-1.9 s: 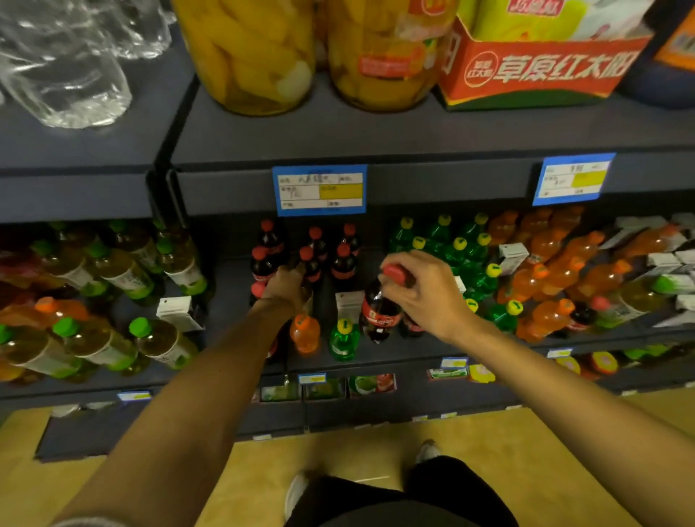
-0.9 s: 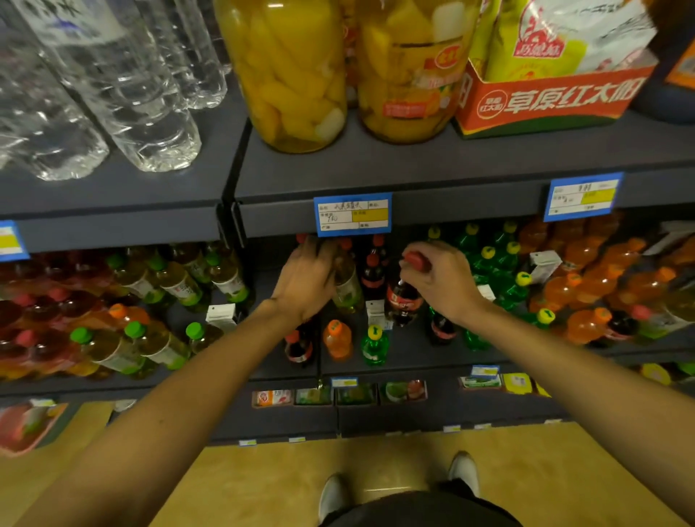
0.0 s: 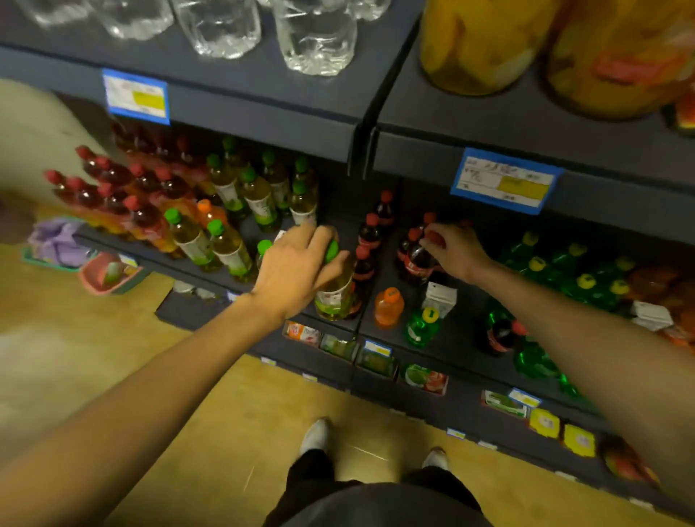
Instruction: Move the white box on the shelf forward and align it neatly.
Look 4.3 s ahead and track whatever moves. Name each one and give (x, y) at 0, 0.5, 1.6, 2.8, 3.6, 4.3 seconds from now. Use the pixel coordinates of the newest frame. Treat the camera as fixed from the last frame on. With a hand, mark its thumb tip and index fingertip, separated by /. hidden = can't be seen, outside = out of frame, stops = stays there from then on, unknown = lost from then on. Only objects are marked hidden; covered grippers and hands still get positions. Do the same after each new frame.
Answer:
small cola bottle with red cap: (421, 259) (406, 276) stops
green tea bottle with green cap: (335, 287) (326, 311) (263, 309) (180, 221) (196, 181) (239, 212)
left hand: (345, 251)/(326, 239) (334, 275)/(312, 268) (281, 287)/(273, 267) (174, 181)/(169, 183) (191, 155)/(199, 148) (234, 200)/(248, 193)
right hand: (422, 239)/(424, 234) (403, 272)/(404, 262) (404, 280)/(407, 269) (303, 244)/(299, 234) (240, 220)/(239, 214) (245, 231)/(246, 224)

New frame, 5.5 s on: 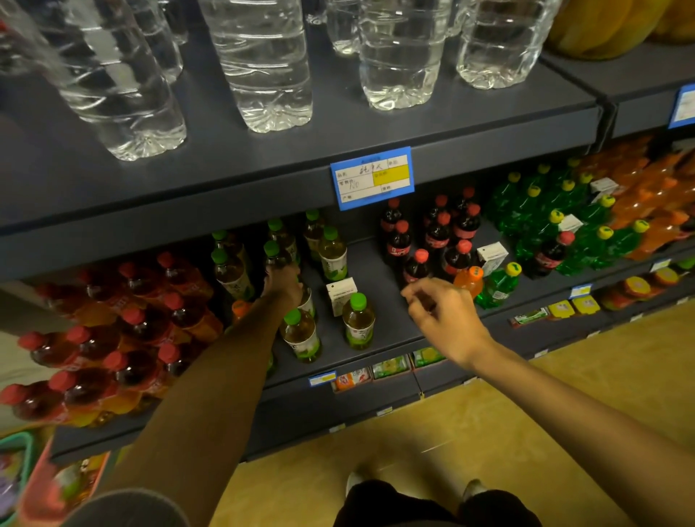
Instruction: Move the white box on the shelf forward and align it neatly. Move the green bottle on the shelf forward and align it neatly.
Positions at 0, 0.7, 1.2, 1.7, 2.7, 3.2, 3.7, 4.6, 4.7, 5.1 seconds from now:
orange soda bottle: (242, 314) (242, 314) (242, 314) (242, 314) (242, 314) (236, 304) (228, 290) (442, 343) (474, 330) (593, 317)
left hand: (298, 283)/(295, 270) (261, 284)/(264, 280) (233, 394)/(226, 391) (225, 346)/(217, 340) unknown
right hand: (412, 299)/(403, 293) (407, 297)/(397, 290) (406, 312)/(395, 302) (365, 314)/(355, 308) (363, 292)/(354, 284) (376, 296)/(367, 288) (380, 301)/(371, 293) (579, 312)/(569, 306) (611, 305)/(600, 301) outside

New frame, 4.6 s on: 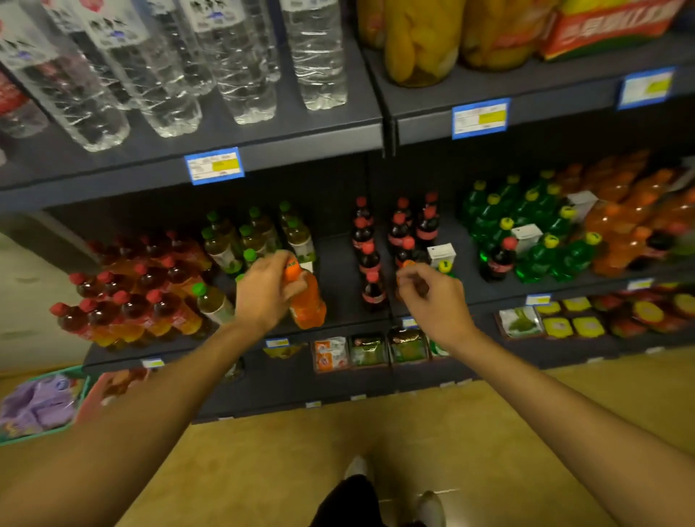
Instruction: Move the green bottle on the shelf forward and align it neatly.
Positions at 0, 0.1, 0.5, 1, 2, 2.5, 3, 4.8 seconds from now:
orange soda bottle: (305, 298) (337, 291) (429, 287) (561, 332) outside outside outside outside
left hand: (302, 279)/(289, 268) (333, 278)/(323, 267) (437, 279)/(427, 269) (576, 323)/(560, 312) outside outside outside outside
right hand: (403, 283)/(398, 278) (432, 281)/(427, 278) (544, 289)/(541, 289) outside outside outside outside outside

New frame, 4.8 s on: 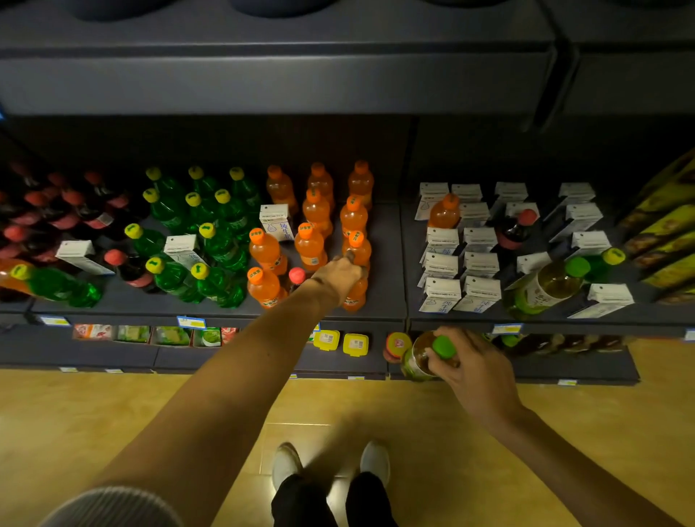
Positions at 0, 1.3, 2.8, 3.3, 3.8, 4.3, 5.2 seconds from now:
orange soda bottle: (353, 289) (232, 367) hidden hidden hidden hidden hidden
green tea bottle with green cap: (426, 356) (82, 361) outside outside outside outside outside
left hand: (358, 277)/(358, 268) outside/(17, 323) outside outside outside outside outside
right hand: (427, 355)/(438, 338) (19, 319)/(14, 311) outside outside outside outside outside

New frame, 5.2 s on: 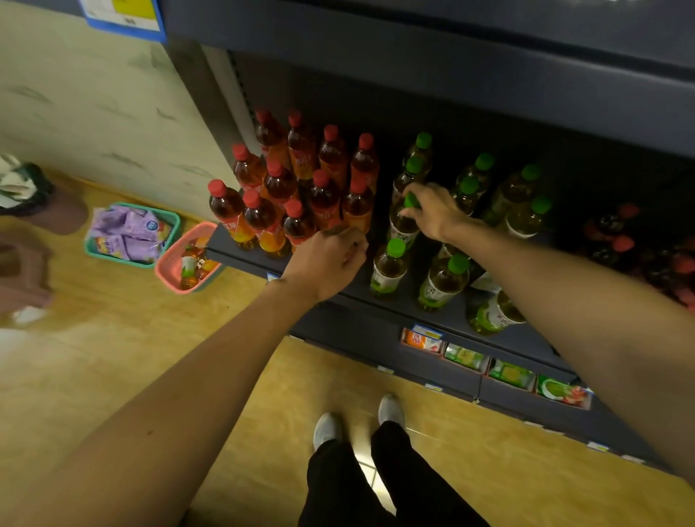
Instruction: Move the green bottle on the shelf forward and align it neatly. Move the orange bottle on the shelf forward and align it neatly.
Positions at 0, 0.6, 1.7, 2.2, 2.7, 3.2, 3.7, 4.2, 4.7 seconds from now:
small white milk carton: (485, 283) (485, 283) (485, 283) (485, 283) (485, 283) (496, 270) (559, 262) (683, 328) outside
left hand: (362, 247)/(363, 246) (357, 252)/(356, 253) (457, 307)/(456, 304) (503, 324)/(501, 320) (492, 316)/(483, 307) (468, 318)/(459, 310) (497, 318)/(495, 303) (598, 318)/(591, 315) outside
right hand: (402, 210)/(404, 195) (396, 217)/(397, 201) (630, 305)/(639, 300) (591, 282)/(599, 269) (525, 281)/(523, 266) (517, 274)/(517, 267) (574, 269)/(582, 259) outside outside

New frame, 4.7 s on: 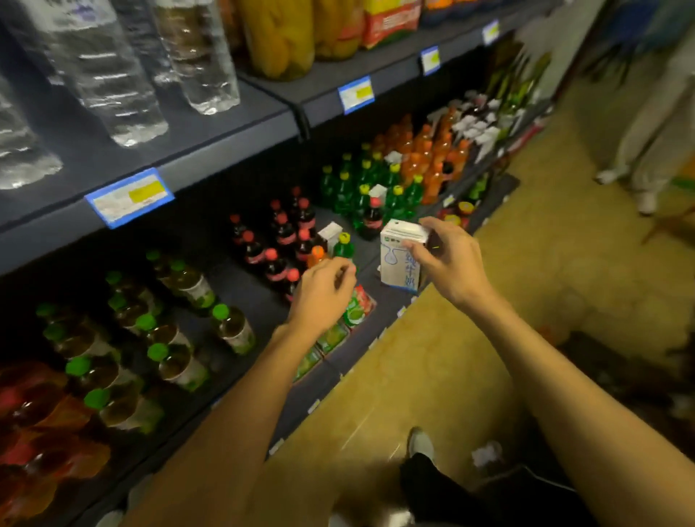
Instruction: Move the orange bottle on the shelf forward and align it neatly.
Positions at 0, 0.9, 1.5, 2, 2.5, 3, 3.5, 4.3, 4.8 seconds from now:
small white milk carton: (403, 255) (539, 202) (569, 150) (594, 130) (568, 113) (555, 97) (560, 94) (514, 118) (506, 128)
green tea bottle with green cap: (506, 117) (506, 117) (506, 117) (506, 117) (506, 117) (506, 117) (509, 117) (540, 137) (540, 143)
left hand: (350, 269)/(352, 271) (493, 209)/(489, 214) (526, 155)/(526, 159) (551, 139)/(550, 143) (536, 118)/(534, 123) (527, 99)/(526, 101) (522, 102)/(510, 95) (554, 115)/(537, 114) (554, 123)/(538, 121)
right hand: (408, 241)/(418, 224) (545, 190)/(547, 183) (572, 141)/(575, 141) (597, 123)/(599, 125) (568, 108)/(568, 106) (555, 93)/(554, 90) (561, 90)/(554, 87) (520, 117)/(510, 112) (512, 125)/(501, 122)

